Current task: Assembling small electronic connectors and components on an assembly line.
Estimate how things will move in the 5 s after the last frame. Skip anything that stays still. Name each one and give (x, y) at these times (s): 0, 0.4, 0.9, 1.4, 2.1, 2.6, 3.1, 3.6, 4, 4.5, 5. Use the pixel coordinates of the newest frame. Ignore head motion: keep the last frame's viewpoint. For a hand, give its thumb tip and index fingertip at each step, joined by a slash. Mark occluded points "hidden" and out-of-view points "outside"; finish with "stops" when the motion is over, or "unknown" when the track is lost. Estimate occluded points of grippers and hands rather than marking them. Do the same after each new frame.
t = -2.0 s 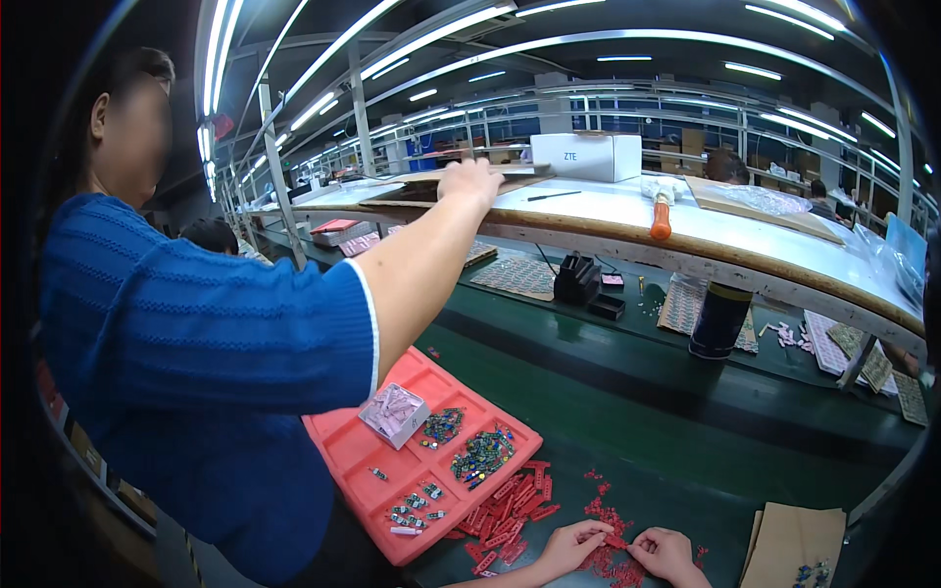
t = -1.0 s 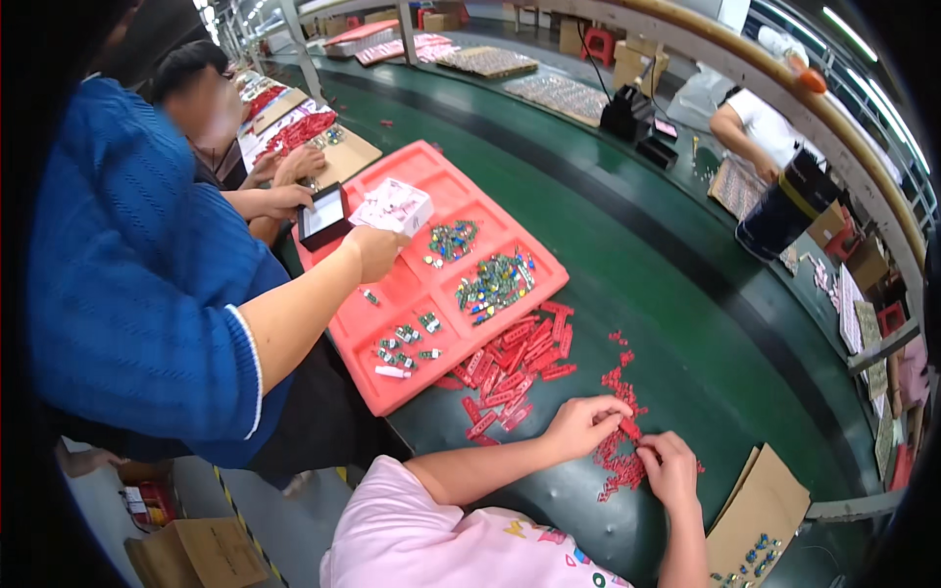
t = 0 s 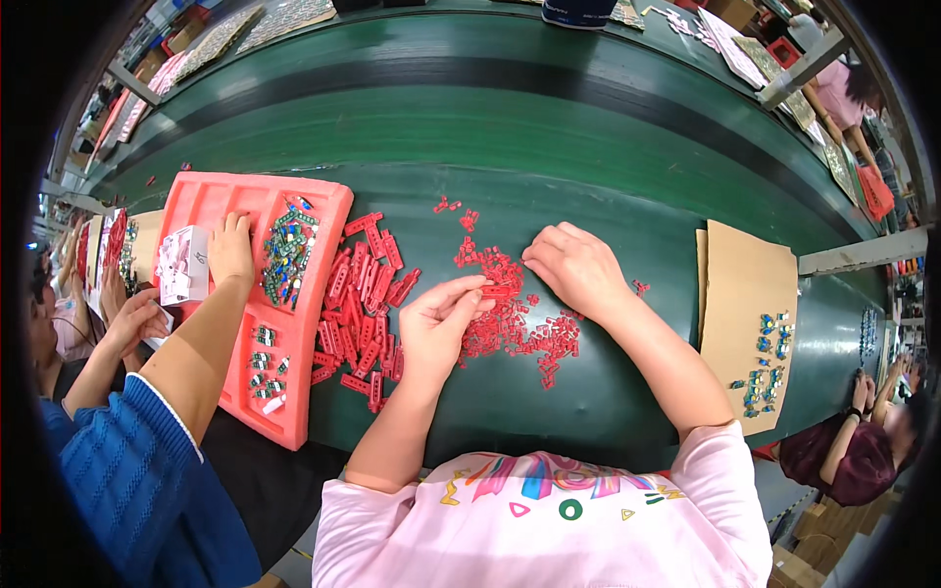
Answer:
red plastic casing: (497, 291) (525, 299) (592, 311) (653, 326) (595, 343) (596, 340) (619, 313) (630, 310) (617, 261) (491, 183) (378, 128)
small green circuit board: hidden hidden hidden hidden hidden (755, 306) (628, 322) (630, 315) (612, 257) (487, 181) (376, 128)
left hand: (476, 299)/(478, 278) (495, 311)/(498, 290) (537, 336)/(541, 308) (567, 339)/(574, 315) (576, 331)/(583, 308) (580, 333)/(589, 309) (568, 335)/(577, 304) (559, 332)/(571, 312) (555, 261)/(567, 245) (491, 150)/(482, 134) (376, 225)/(377, 208)
right hand: (536, 258)/(534, 253) (543, 301)/(542, 295) (569, 323)/(573, 316) (664, 317)/(665, 308) (767, 341)/(765, 326) (754, 310)/(754, 295) (607, 331)/(604, 312) (594, 329)/(588, 312) (603, 282)/(600, 257) (566, 274)/(559, 267) (560, 263)/(553, 256)

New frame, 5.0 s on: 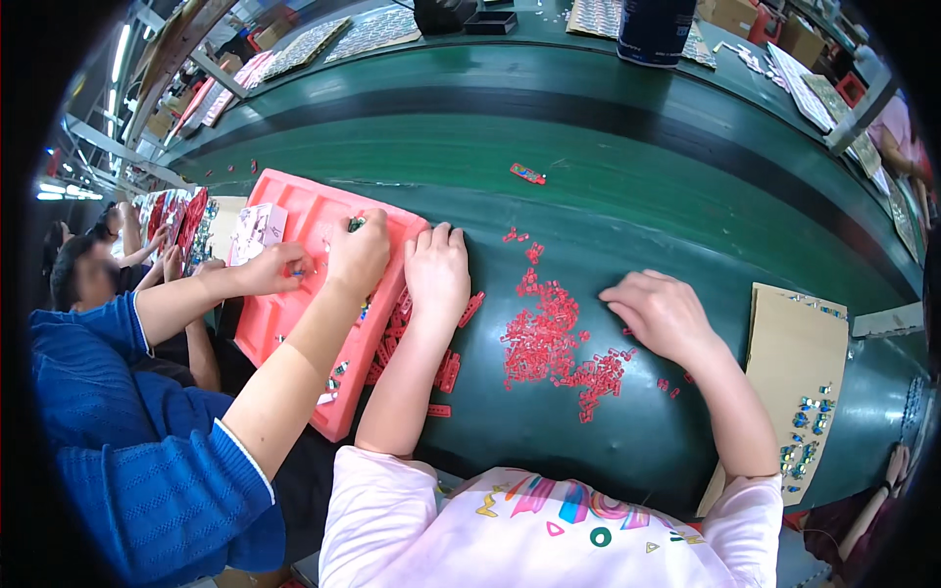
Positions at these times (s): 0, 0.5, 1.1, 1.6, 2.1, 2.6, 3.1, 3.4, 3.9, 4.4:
red plastic casing: hidden (526, 302) (564, 318) (598, 334) (619, 337) (617, 339) (628, 352) (637, 354) stops
small green circuit board: hidden hidden hidden hidden hidden hidden (821, 388) (820, 359) (639, 361) (636, 359)
left hand: (452, 246)/(455, 230) (506, 283)/(513, 269) (536, 306)/(534, 298) (597, 319)/(610, 302) (606, 357)/(613, 328) (586, 352)/(591, 327) (596, 363)/(606, 334) (609, 368)/(619, 338) (610, 367)/(621, 337) (617, 372)/(632, 345)
right hand: (619, 305)/(614, 298) (532, 244)/(533, 238) (590, 274)/(584, 270) (647, 327)/(647, 314) (636, 348)/(640, 338) (701, 349)/(702, 339) (820, 400)/(824, 387) (818, 373)/(821, 364) (654, 375)/(655, 352) (654, 367)/(657, 347)

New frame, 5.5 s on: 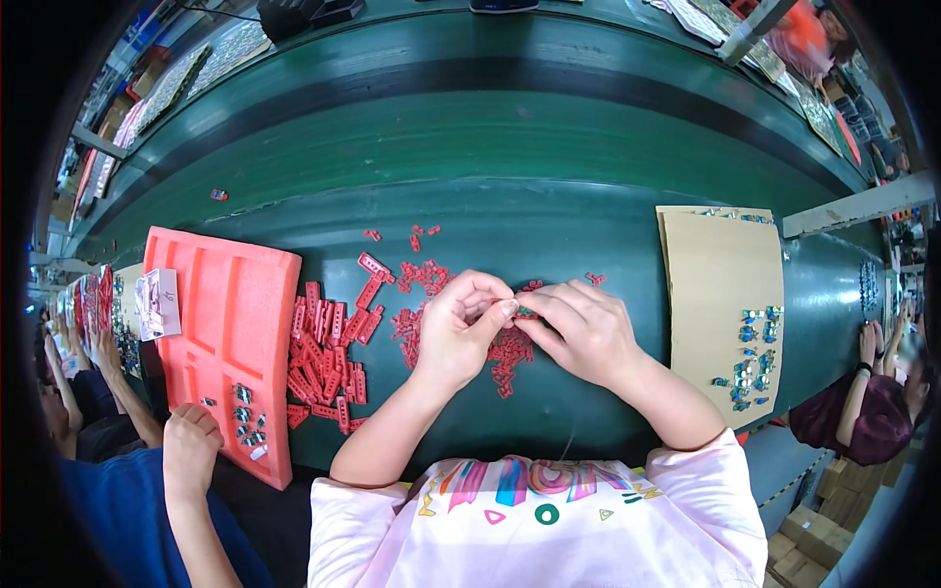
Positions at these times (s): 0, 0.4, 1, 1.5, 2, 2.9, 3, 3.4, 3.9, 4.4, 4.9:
red plastic casing: (522, 309) (520, 303) (527, 289) (403, 143) (349, 148) stops
small green circuit board: (522, 312) (520, 305) (525, 290) (400, 142) (348, 148) stops
red plastic casing: hidden hidden hidden hidden (375, 272) (506, 300) (507, 302) (521, 302) (530, 312) (550, 310) (545, 311)
small green circuit board: hidden hidden hidden hidden hidden hidden hidden hidden (746, 309) (606, 307) (549, 317)
left hand: (508, 308)/(507, 294) (506, 307)/(500, 296) (501, 290)/(496, 277) (388, 139)/(385, 134) (368, 271)/(375, 261) (495, 314)/(499, 287) (499, 317)/(503, 289) (502, 324)/(506, 295) (515, 330)/(522, 297) (528, 327)/(537, 295) (532, 329)/(543, 300)
right hand: (528, 315)/(524, 296) (523, 313)/(520, 298) (522, 307)/(517, 286) (516, 314)/(510, 303) (528, 319)/(524, 311) (536, 309)/(538, 307) (535, 310)/(537, 307) (579, 313)/(586, 297) (746, 310)/(751, 301) (627, 320)/(626, 292) (564, 328)/(562, 307)

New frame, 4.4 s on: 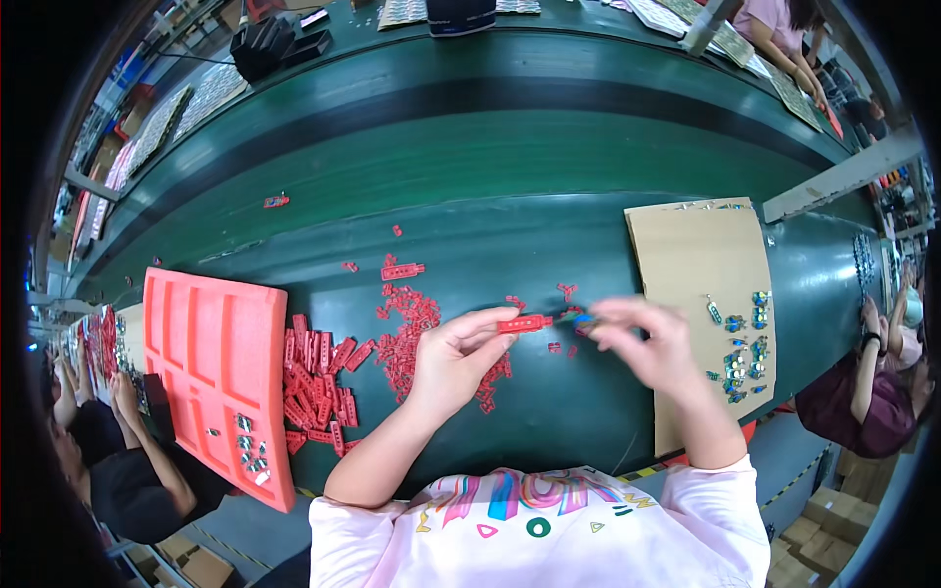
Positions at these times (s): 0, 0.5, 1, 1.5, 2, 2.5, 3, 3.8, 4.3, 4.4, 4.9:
red plastic casing: (525, 323) (508, 319) (514, 315) (522, 318) (506, 288) (346, 185) (257, 211) stops
small green circuit board: (578, 316) (512, 324) (515, 321) (516, 323) (497, 287) (344, 185) (257, 211) stops
red plastic casing: (401, 270) (401, 270) (401, 270) (401, 270) (401, 270) (401, 270) (410, 283) (383, 270) (358, 269) (361, 272) (383, 277)
left hand: (505, 342)/(512, 310) (509, 343)/(518, 314) (505, 329)/(515, 309) (496, 339)/(512, 318) (497, 308)/(507, 280) (345, 185)/(345, 178) (407, 290)/(412, 282) (387, 283)/(383, 262) (361, 289)/(350, 262) (364, 293)/(354, 265) (383, 300)/(376, 271)
right hand: (603, 327)/(599, 300) (540, 340)/(535, 320) (536, 337)/(530, 314) (534, 329)/(526, 312) (532, 306)/(523, 282) (574, 302)/(568, 285) (452, 252)/(444, 243) (451, 240)/(442, 237) (444, 254)/(431, 238) (442, 259)/(429, 246) (446, 281)/(445, 276)

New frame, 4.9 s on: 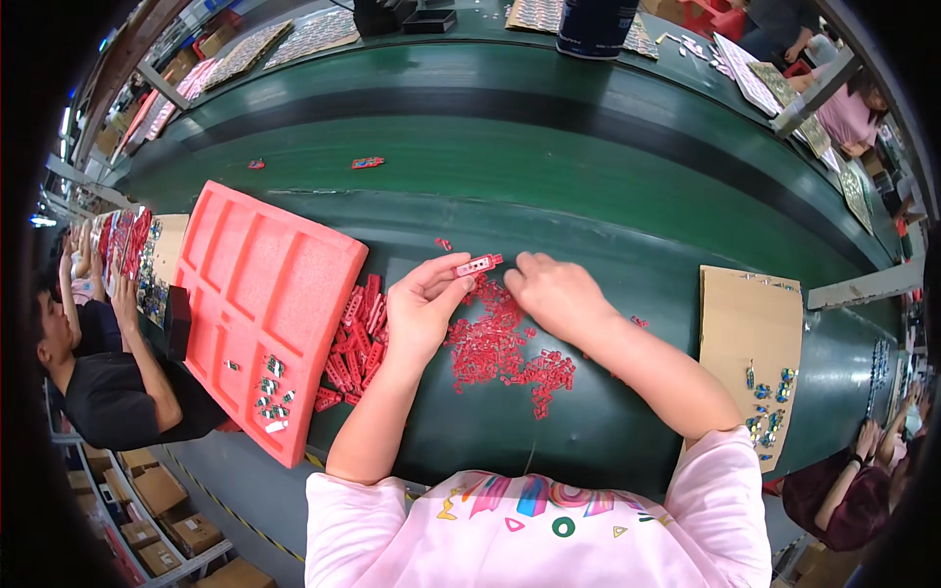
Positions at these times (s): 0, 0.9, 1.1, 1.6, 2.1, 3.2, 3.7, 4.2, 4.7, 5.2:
red plastic casing: (478, 265) (575, 339) (567, 338) (598, 343) (573, 331) (547, 226) (454, 177) stops
small green circuit board: (750, 376) (750, 376) (750, 376) (744, 354) (579, 336) (543, 223) (454, 175) stops
red plastic casing: hidden hidden hidden hidden hidden hidden hidden (436, 331) (475, 304) (485, 314)
left hand: (468, 286)/(467, 257) (572, 356)/(582, 328) (567, 356)/(578, 329) (587, 359)/(599, 335) (559, 347)/(571, 320) (535, 225)/(542, 208) (459, 219)/(453, 212) (426, 328)/(420, 319) (471, 300)/(477, 290) (473, 321)/(485, 304)
right hand: (528, 286)/(527, 281) (607, 356)/(606, 346) (676, 351)/(680, 334) (741, 361)/(742, 341) (601, 350)/(599, 329) (606, 302)/(606, 275) (558, 320)/(549, 294) (510, 328)/(498, 305) (621, 309)/(614, 301) (538, 328)/(537, 327)

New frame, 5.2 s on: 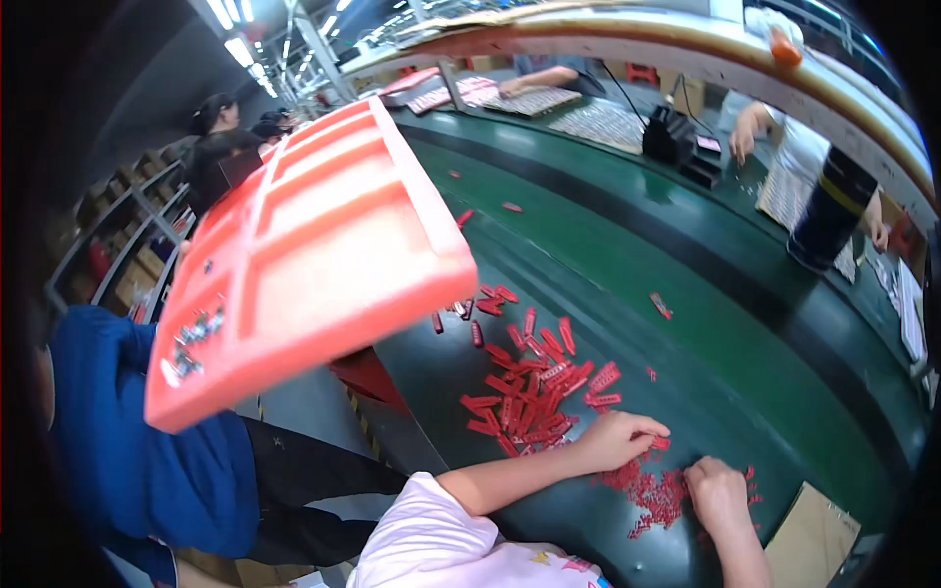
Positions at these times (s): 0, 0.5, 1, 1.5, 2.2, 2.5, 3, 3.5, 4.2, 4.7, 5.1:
red plastic casing: (657, 441) (699, 428) (710, 447) (729, 427) (736, 440) (764, 486) (766, 503) (758, 512) (775, 513) (760, 500) (754, 503)
small green circuit board: hidden hidden hidden hidden hidden hidden hidden hidden (838, 550) (764, 509) (752, 511)
left hand: (641, 441)/(662, 432) (690, 421)/(705, 417) (695, 440)/(707, 433) (710, 427)/(723, 409) (716, 453)/(732, 425) (736, 498)/(759, 471) (739, 515)/(762, 488) (738, 516)/(759, 493) (758, 520)/(776, 501) (739, 512)/(763, 490) (731, 514)/(754, 497)
right hand: (692, 481)/(691, 481) (725, 470)/(723, 464) (738, 475)/(735, 471) (763, 473)/(760, 460) (763, 483)/(767, 467) (777, 504)/(795, 477) (772, 522)/(797, 490) unknown

